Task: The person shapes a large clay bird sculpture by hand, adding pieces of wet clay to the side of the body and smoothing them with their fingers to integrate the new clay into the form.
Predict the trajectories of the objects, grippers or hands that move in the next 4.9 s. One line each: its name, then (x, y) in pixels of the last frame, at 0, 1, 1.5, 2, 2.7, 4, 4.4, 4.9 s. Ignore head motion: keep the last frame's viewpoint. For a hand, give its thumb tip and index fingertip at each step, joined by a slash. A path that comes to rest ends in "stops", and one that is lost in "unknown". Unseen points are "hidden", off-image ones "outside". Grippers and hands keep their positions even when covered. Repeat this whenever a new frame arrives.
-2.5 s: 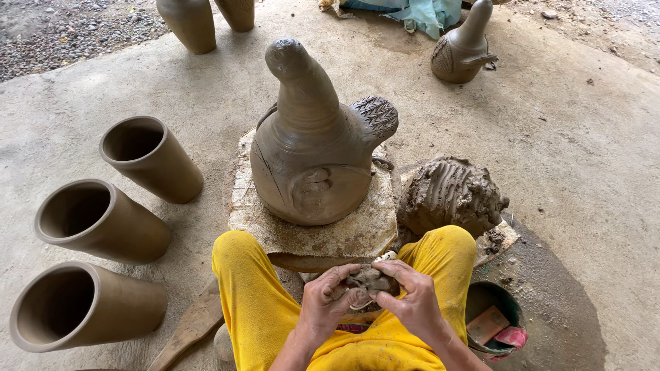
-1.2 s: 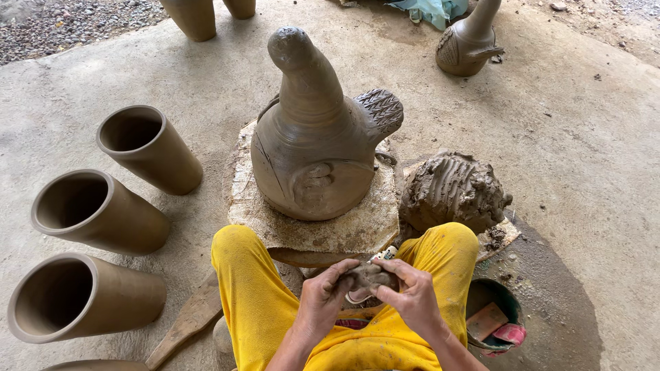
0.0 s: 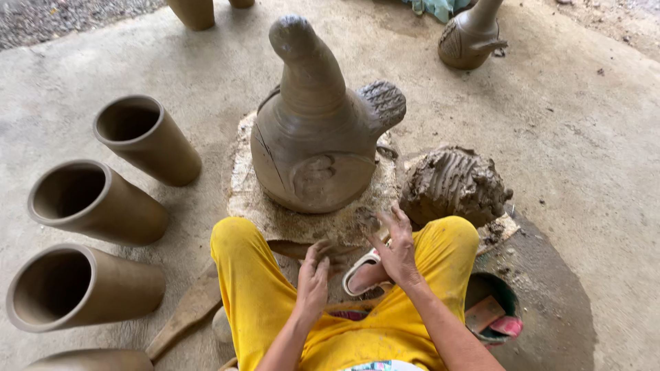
small rounded clay piece: hidden (395, 286) (386, 286) (378, 286) (385, 275) (390, 271) (385, 270) (383, 275)
left hand: (325, 258)/(327, 242) (377, 289)/(370, 220) (380, 288)/(366, 213) (332, 239)/(383, 214) (387, 273)/(380, 246) (382, 267)/(366, 227) (377, 264)/(373, 235) (384, 274)/(363, 231)
right hand: (370, 235)/(379, 213) (436, 286)/(424, 212) (438, 316)/(430, 234) (398, 276)/(405, 227) (389, 282)/(392, 264) (393, 279)/(392, 265) (389, 272)/(394, 261) (387, 290)/(385, 266)

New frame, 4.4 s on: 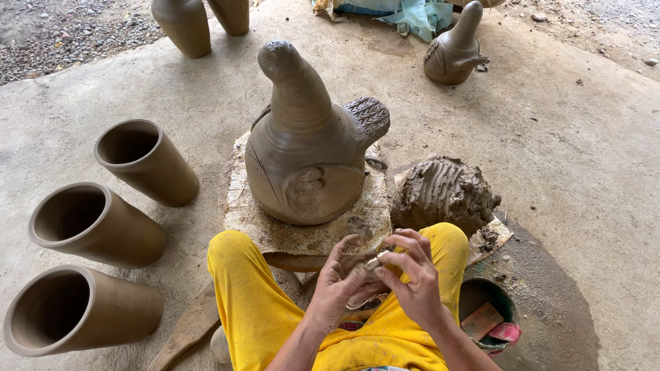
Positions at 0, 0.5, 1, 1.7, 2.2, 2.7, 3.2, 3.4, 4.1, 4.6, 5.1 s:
left hand: (362, 265)/(358, 238) (370, 275)/(349, 235) (368, 274)/(345, 233) (372, 284)/(344, 235) (368, 281)/(334, 224) (368, 279)/(338, 225) (368, 282)/(337, 232) (367, 284)/(339, 240) (375, 280)/(340, 230) (364, 274)/(334, 227) (369, 288)/(337, 240)
right hand: (374, 273)/(378, 262) (373, 290)/(370, 266) (371, 292)/(372, 262) (377, 285)/(379, 263) (372, 289)/(375, 268) (373, 289)/(375, 269) (376, 288)/(377, 261) (375, 288)/(376, 256) (372, 285)/(371, 267) (374, 287)/(375, 269) (382, 286)/(386, 267)

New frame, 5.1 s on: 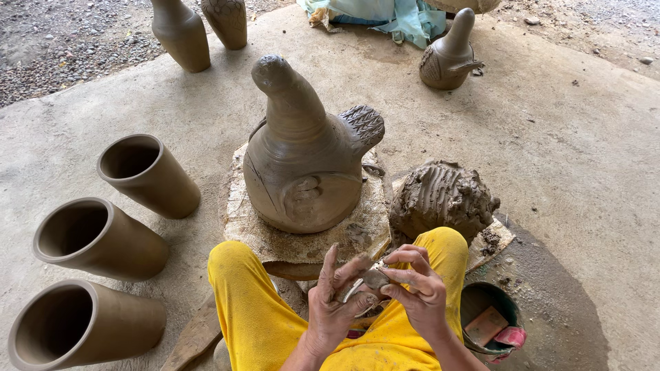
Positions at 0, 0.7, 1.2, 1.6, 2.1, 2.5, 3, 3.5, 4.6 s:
hand-sized lump of wet clay: (357, 235) (357, 235) (357, 235) (357, 235) hidden hidden hidden hidden (347, 216)
small rounded clay piece: (375, 280) (364, 283) (365, 283) (361, 263) (321, 213) (311, 198) stops
left hand: (368, 294)/(334, 246) (368, 289)/(333, 236) (361, 284)/(331, 237) (359, 273)/(353, 253) (318, 221)/(316, 212) (307, 204)/(300, 201) (305, 199)/(297, 199) (305, 197)/(283, 193) (303, 192)/(247, 183)
right hand: (380, 292)/(383, 273) (371, 296)/(372, 277) (371, 295)/(370, 273) (369, 270)/(367, 261) (332, 221)/(334, 211) (322, 206)/(323, 198) (319, 200)/(320, 195) (317, 200)/(318, 194) (343, 221)/(349, 212)

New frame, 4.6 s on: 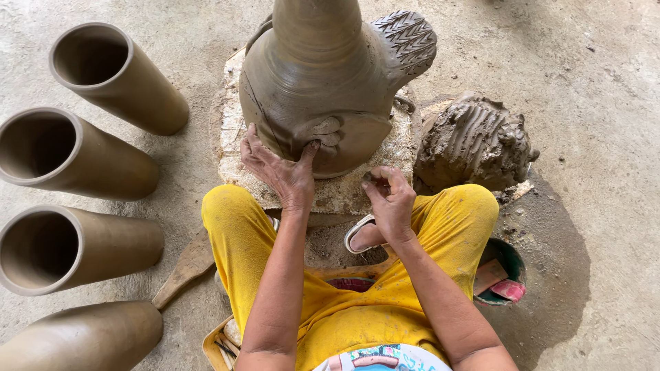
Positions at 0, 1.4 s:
hand-sized lump of wet clay: (372, 181) (370, 226)
small rounded clay piece: (327, 150) (326, 165)
left hand: (319, 145)/(252, 130) (357, 247)/(341, 209)
right hand: (365, 184)/(373, 175) (382, 239)/(383, 209)

